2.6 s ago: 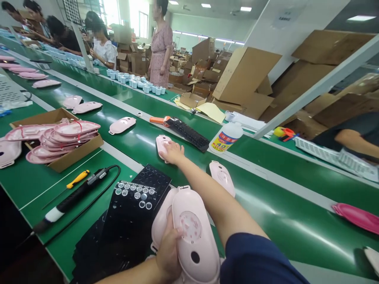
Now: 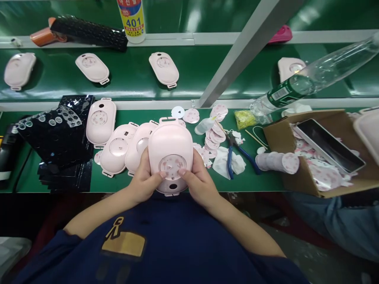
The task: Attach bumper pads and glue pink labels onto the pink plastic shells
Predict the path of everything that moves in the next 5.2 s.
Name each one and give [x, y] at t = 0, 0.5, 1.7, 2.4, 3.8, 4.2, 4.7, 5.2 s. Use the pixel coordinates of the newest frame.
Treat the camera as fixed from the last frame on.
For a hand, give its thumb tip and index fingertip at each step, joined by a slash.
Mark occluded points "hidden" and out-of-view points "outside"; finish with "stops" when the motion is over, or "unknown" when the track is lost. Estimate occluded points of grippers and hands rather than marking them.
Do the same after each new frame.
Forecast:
pink plastic shell: [171, 156] [164, 156] [159, 160] [167, 168] [165, 168] [165, 167] [108, 146] [112, 150]
small glue bottle with yellow nozzle: [204, 126] [204, 126] [203, 202] [204, 213] [203, 211] [206, 210] [221, 158] [170, 133]
left hand: [164, 171]/[158, 146] [159, 167]/[151, 145] [152, 181]/[147, 153] [154, 192]/[144, 163] [154, 192]/[137, 164] [155, 192]/[142, 161] [122, 165]/[104, 143] [125, 166]/[115, 153]
right hand: [179, 168]/[180, 141] [180, 167]/[189, 136] [205, 203]/[197, 188] [209, 213]/[197, 198] [208, 212]/[194, 196] [208, 210]/[196, 194] [210, 167]/[211, 151] [174, 141]/[176, 120]

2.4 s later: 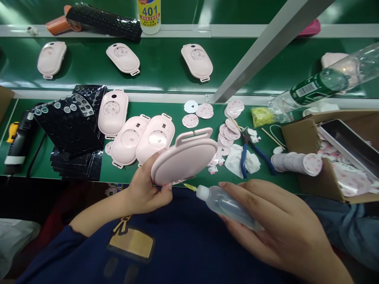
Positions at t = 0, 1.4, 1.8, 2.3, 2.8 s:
pink plastic shell: [184, 159] [183, 159] [182, 158] [125, 132] [130, 137]
small glue bottle with yellow nozzle: [226, 206] [224, 205] [228, 204] [244, 151] [184, 126]
left hand: [167, 184]/[162, 151] [168, 183]/[157, 151] [169, 183]/[160, 150] [137, 153]/[120, 129] [142, 153]/[132, 140]
right hand: [230, 207]/[219, 190] [229, 206]/[215, 189] [228, 204]/[218, 187] [231, 160]/[232, 144] [187, 135]/[191, 113]

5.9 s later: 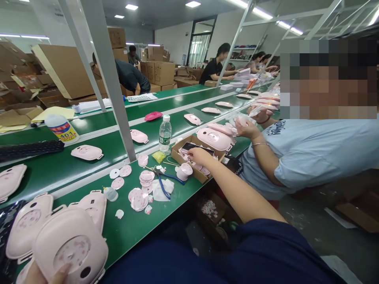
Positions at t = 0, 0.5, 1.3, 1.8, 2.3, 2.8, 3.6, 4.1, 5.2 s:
pink plastic shell: hidden [70, 256] [75, 252] [77, 247] [106, 233] [103, 235] [103, 233] [103, 233] [95, 233]
small white cat-shaped sticker: hidden hidden hidden [189, 148] [102, 243] [100, 241] [97, 244] [101, 242] [96, 244]
right hand: [186, 160]/[187, 156] [182, 162]/[183, 159] [184, 161]/[184, 158] [185, 153]/[186, 148] [98, 255]/[105, 244] [108, 244]/[102, 243] [106, 248]/[98, 244] [109, 242]/[102, 239] [106, 241]/[111, 198]

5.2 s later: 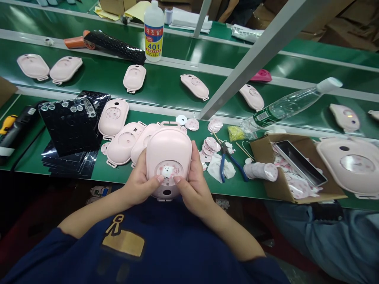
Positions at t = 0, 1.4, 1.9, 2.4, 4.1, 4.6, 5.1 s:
pink plastic shell: [169, 162] [171, 162] [167, 163] [117, 130] [198, 75] [201, 78] [206, 78]
small white cat-shaped sticker: [168, 171] [167, 174] [161, 174] [111, 135] hidden hidden hidden
left hand: [163, 175]/[158, 145] [170, 177]/[160, 153] [166, 178]/[153, 154] [115, 135]/[102, 120] [186, 74]/[184, 73] [189, 79]/[184, 71] [194, 78]/[189, 72]
right hand: [175, 174]/[194, 141] [174, 180]/[196, 146] [165, 190]/[193, 149] [189, 181]/[194, 159] [203, 168]/[197, 161] stops

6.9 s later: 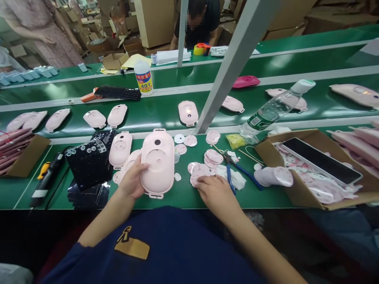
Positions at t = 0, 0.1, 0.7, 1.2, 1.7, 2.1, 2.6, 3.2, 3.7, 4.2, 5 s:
pink plastic shell: [158, 163] [158, 166] [150, 175] [155, 180] [154, 181] [161, 178] [161, 172] [144, 168] [138, 168] [146, 206] [159, 197]
round pink label: [198, 177] [198, 177] [198, 177] [160, 179] [159, 181] [164, 183] [164, 181] [146, 173] [142, 173] [171, 196] [163, 199]
left hand: [150, 161]/[152, 150] [151, 166]/[153, 152] [147, 176]/[149, 159] [157, 186]/[155, 163] [158, 185]/[154, 163] [161, 186]/[156, 162] [162, 183]/[154, 162] [147, 176]/[136, 158] [141, 175]/[128, 159] [116, 202]/[131, 171] [156, 196]/[151, 171]
right hand: [201, 185]/[194, 187] [200, 185]/[196, 186] [198, 180]/[196, 182] [160, 197]/[161, 183] [173, 200]/[164, 195] [177, 194]/[167, 187] [176, 191]/[168, 184] [224, 170]/[221, 163] [187, 192]/[185, 169] [170, 190]/[166, 175] [166, 201]/[179, 162]

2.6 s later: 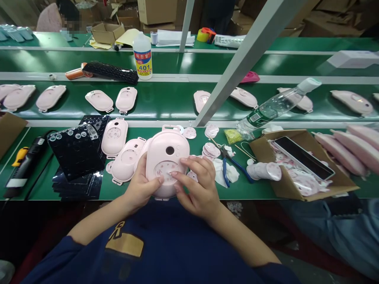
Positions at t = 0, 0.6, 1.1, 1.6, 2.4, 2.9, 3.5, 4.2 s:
pink plastic shell: [167, 163] [145, 158] [141, 156] [162, 178] [164, 181] [150, 172] [134, 164] [151, 167]
small glue bottle with yellow nozzle: [174, 147] [174, 147] [174, 147] [174, 147] [174, 147] [174, 147] [174, 146] [183, 197]
round pink label: [167, 173] [146, 164] [143, 164] [179, 190] [166, 191] [150, 178] [133, 166] hidden
left hand: [166, 175]/[155, 152] [148, 167]/[135, 147] [142, 166]/[126, 147] [116, 195]/[131, 161] [159, 188]/[152, 162] [150, 180]/[138, 160] [133, 168]/[123, 155] [147, 188]/[140, 166]
right hand: [179, 183]/[171, 176] [223, 163]/[220, 156] [189, 184]/[188, 161] [179, 183]/[174, 167] [170, 194]/[184, 153] [188, 172]/[218, 142] [173, 155]/[177, 139] [176, 203]/[178, 191]

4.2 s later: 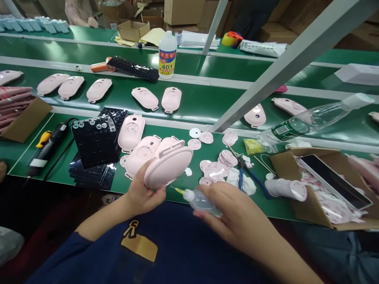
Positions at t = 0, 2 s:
small glue bottle with yellow nozzle: [203, 202] [204, 223]
right hand: [196, 207]/[196, 195] [199, 224]/[200, 208]

